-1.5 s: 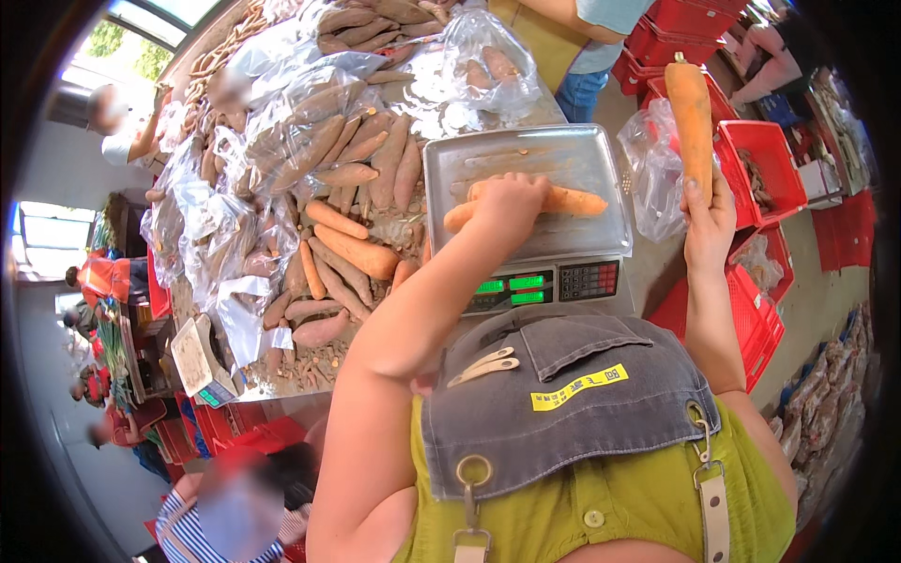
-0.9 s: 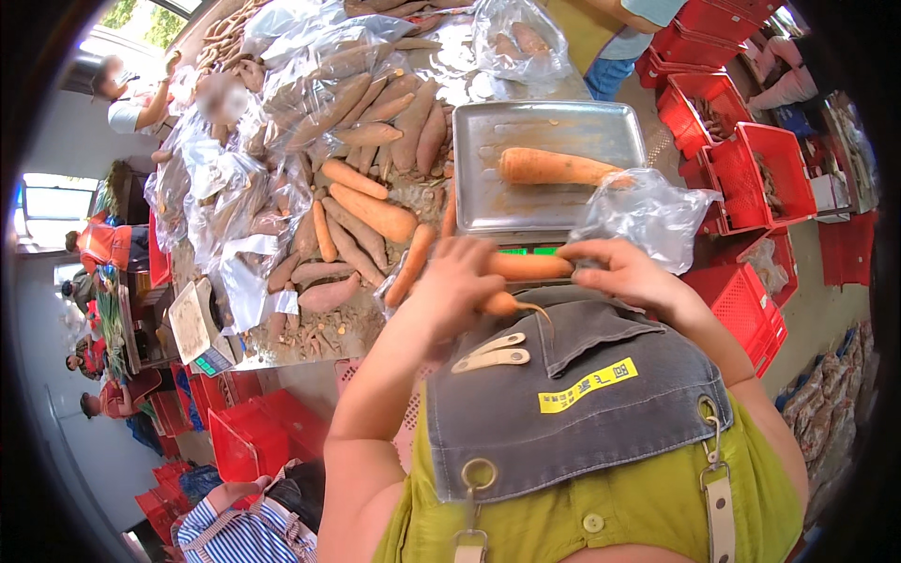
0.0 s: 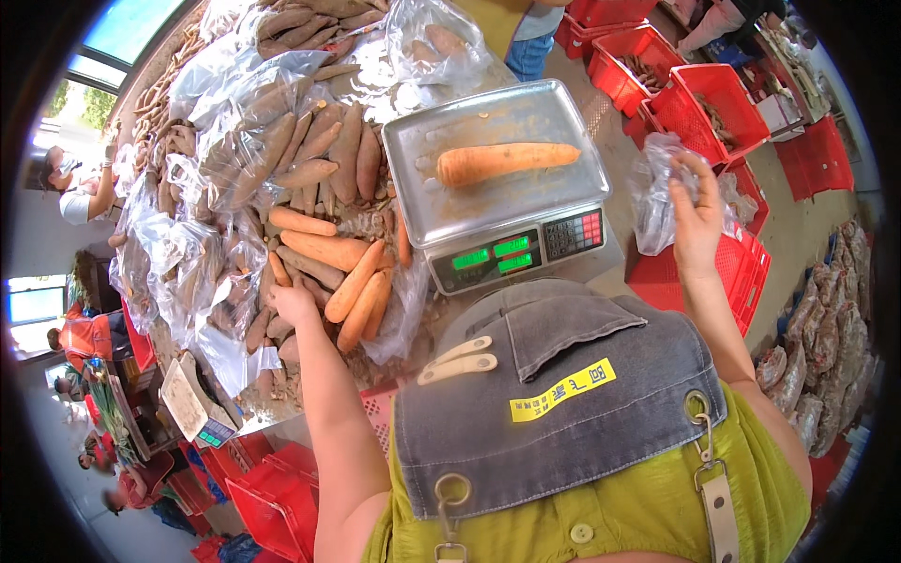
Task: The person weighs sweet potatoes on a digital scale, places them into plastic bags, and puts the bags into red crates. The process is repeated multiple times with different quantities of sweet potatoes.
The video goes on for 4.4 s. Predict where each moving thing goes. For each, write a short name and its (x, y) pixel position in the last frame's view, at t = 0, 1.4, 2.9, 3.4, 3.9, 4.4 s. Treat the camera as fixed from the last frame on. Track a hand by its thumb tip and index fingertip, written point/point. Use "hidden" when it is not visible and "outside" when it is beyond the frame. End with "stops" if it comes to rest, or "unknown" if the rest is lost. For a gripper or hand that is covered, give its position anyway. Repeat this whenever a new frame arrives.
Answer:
large thick carrot: (504, 162) (487, 163) (496, 166) (498, 166) (702, 179) (789, 198)
small slim carrot: (280, 272) (359, 274) (399, 256) (446, 236) (528, 167) (509, 161)
clear plastic bag: (655, 194) (602, 131) (610, 131) (613, 133) (645, 202) (727, 223)
left hand: (300, 276)/(276, 285) (363, 288)/(349, 269) (399, 282)/(384, 253) (436, 274)/(421, 241) (473, 193)/(477, 165) (473, 186)/(473, 166)
right hand: (675, 182)/(684, 155) (520, 167)/(517, 157) (543, 182)/(533, 151) (541, 187)/(534, 156) (688, 201)/(675, 211) (747, 175)/(740, 177)

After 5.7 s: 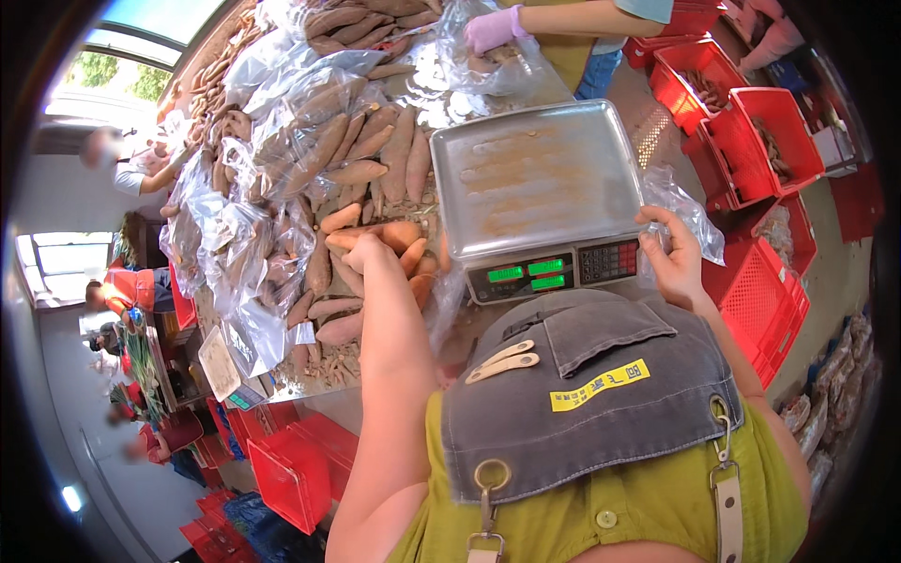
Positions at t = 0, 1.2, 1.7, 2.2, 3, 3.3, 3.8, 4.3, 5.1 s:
large thick carrot: (391, 235) (400, 207) (546, 161) (552, 177) stops
small slim carrot: (348, 241) (358, 208) (573, 189) (494, 169) (568, 209) (568, 209) (568, 209) (517, 196) (395, 250)
clear plastic bag: (680, 214) (679, 222) (684, 219) (682, 241) (674, 255) (675, 252) (686, 256) (686, 261) (727, 269)
left hand: (380, 231)/(359, 231) (366, 186)/(357, 186) (567, 183)/(558, 171) (511, 191)/(492, 180) (440, 245)/(429, 237) (425, 259)/(423, 254) (514, 213)/(511, 204) (500, 221)/(496, 197) (550, 199)/(542, 161)
right hand: (647, 236)/(645, 211) (654, 231)/(654, 204) (672, 227)/(675, 203) (672, 260)/(678, 235) (656, 272)/(664, 242) (662, 269)/(669, 241) (713, 254)/(723, 232) (703, 268)/(712, 248) (757, 220)/(751, 172)

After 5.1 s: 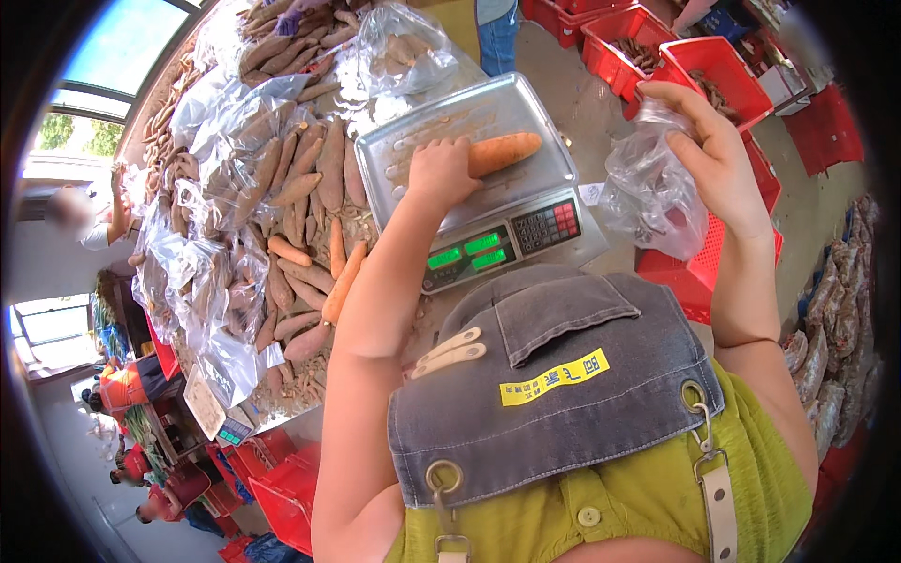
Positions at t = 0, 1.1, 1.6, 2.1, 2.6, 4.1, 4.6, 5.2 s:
large thick carrot: (481, 156) (455, 131) (464, 159) (439, 186) hidden (469, 189) (465, 438) hidden
clear plastic bag: (652, 190) (493, 166) (482, 156) (418, 153) (448, 159) (477, 184) (469, 455) hidden
left hand: (474, 177)/(461, 143) (447, 121)/(461, 112) (444, 179)/(446, 168) (339, 136)/(291, 128) (469, 144)/(473, 133) (497, 188)/(466, 176) (479, 451)/(469, 447) (441, 490)/(431, 493)
right hand: (672, 131)/(650, 85) (572, 114)/(551, 92) (578, 99)/(558, 81) (532, 80)/(491, 62) (457, 179)/(403, 86) (529, 159)/(525, 153) (446, 292)/(426, 298) (459, 292)/(447, 291)

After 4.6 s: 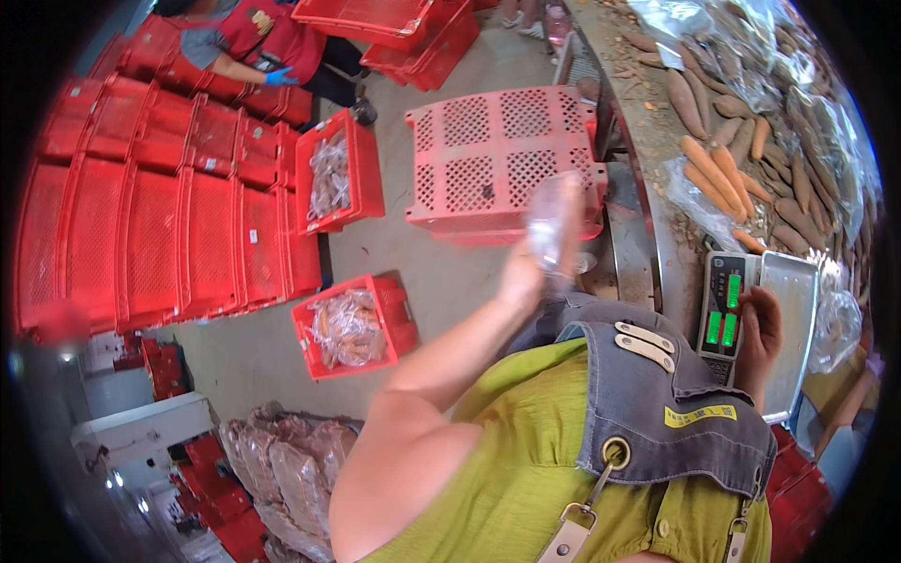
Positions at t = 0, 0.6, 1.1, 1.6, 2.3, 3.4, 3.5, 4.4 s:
small slim carrot: (753, 187) (753, 187) (753, 187) (753, 187) (753, 187) (767, 364) stops
medium orange carrot: (732, 179) (732, 179) (732, 179) (718, 193) (779, 354) stops
medium orange carrot: (711, 175) (711, 175) (716, 185) (736, 147) (787, 341) stops
long orange carrot: (708, 191) (708, 191) (708, 191) (704, 199) hidden (718, 208) stops
stack of flat plastic bags: (670, 10) (670, 10) (670, 10) (670, 10) (670, 10) (670, 10) (670, 10) (690, 32)
left hand: (558, 244)/(560, 231) (488, 167)/(482, 152) (694, 179)/(698, 162) (725, 152)/(724, 159) (780, 319)/(787, 325) (756, 339)/(778, 350) (759, 332)/(783, 342) (699, 31)/(688, 18)
right hand: (749, 310)/(753, 291) (740, 318)/(744, 308) (769, 271)/(772, 260) (708, 207)/(714, 192) (759, 354)/(783, 336) (738, 412)/(752, 415) (735, 415)/(750, 418) (782, 364)/(794, 363)

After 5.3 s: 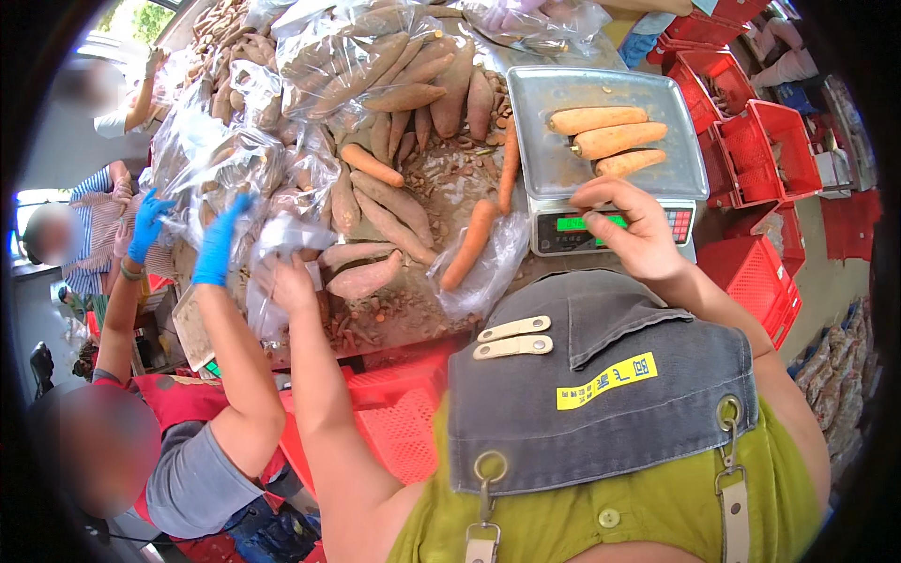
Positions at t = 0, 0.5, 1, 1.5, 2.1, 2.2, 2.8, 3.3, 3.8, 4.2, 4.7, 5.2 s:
medium orange carrot: (597, 120) (597, 120) (597, 120) (597, 120) (597, 120) (597, 120) (597, 120) (597, 120) (562, 126) (610, 47) (652, 136) (691, 145)
clear plastic bag: hidden hidden (289, 241) (448, 235) (446, 229) (470, 224) (549, 189) (680, 208) (698, 137) (649, 146) (665, 143) (696, 128)
stack of flat plastic bags: (286, 267) (261, 303) (287, 252) (430, 227) (406, 247) (369, 239) (312, 268) stops
left hand: (284, 266)/(282, 270) (277, 292)/(267, 308) (322, 259)/(319, 265) (441, 265)/(431, 269) (356, 251)/(354, 247) (313, 256)/(311, 256) (484, 192)/(486, 181) (626, 132)/(609, 97) (601, 149)/(578, 96) (652, 88)/(619, 12) (652, 156)/(674, 143) (559, 117)/(561, 100)
right hand: (590, 220)/(580, 205) (562, 248)/(549, 235) (539, 252)/(526, 242) (440, 244)/(439, 247) (466, 215)/(463, 221) (476, 209)/(476, 217) (649, 185)/(652, 188) (735, 207)/(729, 195) (753, 174)/(735, 147) (706, 157)/(685, 137) (742, 179)/(730, 155) (783, 125)/(778, 121)

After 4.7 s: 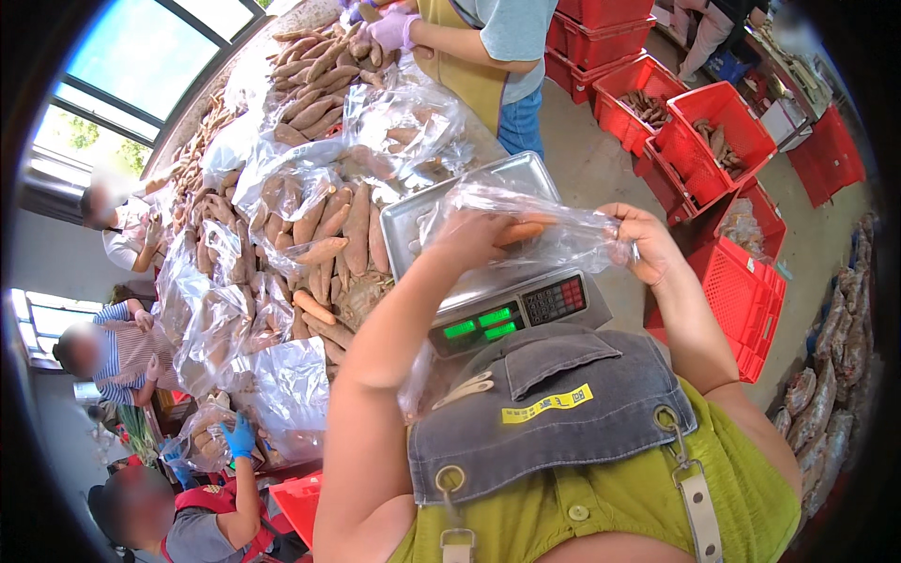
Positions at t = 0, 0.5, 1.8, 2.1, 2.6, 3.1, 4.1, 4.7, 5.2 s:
short orange carrot: (314, 307) (314, 307) (314, 307) (314, 307) (314, 307) (314, 307) (314, 307) (308, 296) (292, 302)
medium orange carrot: (510, 229) (490, 257) (491, 281) (488, 276) (484, 268) (467, 493) hidden hidden hidden
long orange carrot: (391, 360) (391, 360) (391, 360) (391, 360) (391, 360) (391, 360) (394, 347) (308, 308) (288, 328)
thin tapered carrot: (401, 291) (401, 291) (401, 291) (401, 291) (401, 291) (401, 291) (401, 291) (427, 266) (334, 309)
clear plastic bag: (521, 232) (495, 234) (489, 264) (514, 264) (502, 263) (480, 481) hidden hidden hidden
left hand: (514, 249)/(538, 224) (379, 276)/(381, 258) (431, 278)/(437, 270) (515, 267)/(527, 241) (524, 266)/(495, 239) (499, 484)/(485, 485) (401, 338)/(397, 343) (329, 302)/(305, 301) (305, 317)/(290, 298)
right hand: (614, 231)/(598, 211) (618, 161)/(611, 160) (542, 216)/(532, 221) (510, 250)/(488, 238) (547, 266)/(541, 259) (474, 334)/(455, 336) (453, 344)/(443, 340) (430, 314)/(429, 310) (369, 333)/(354, 332)

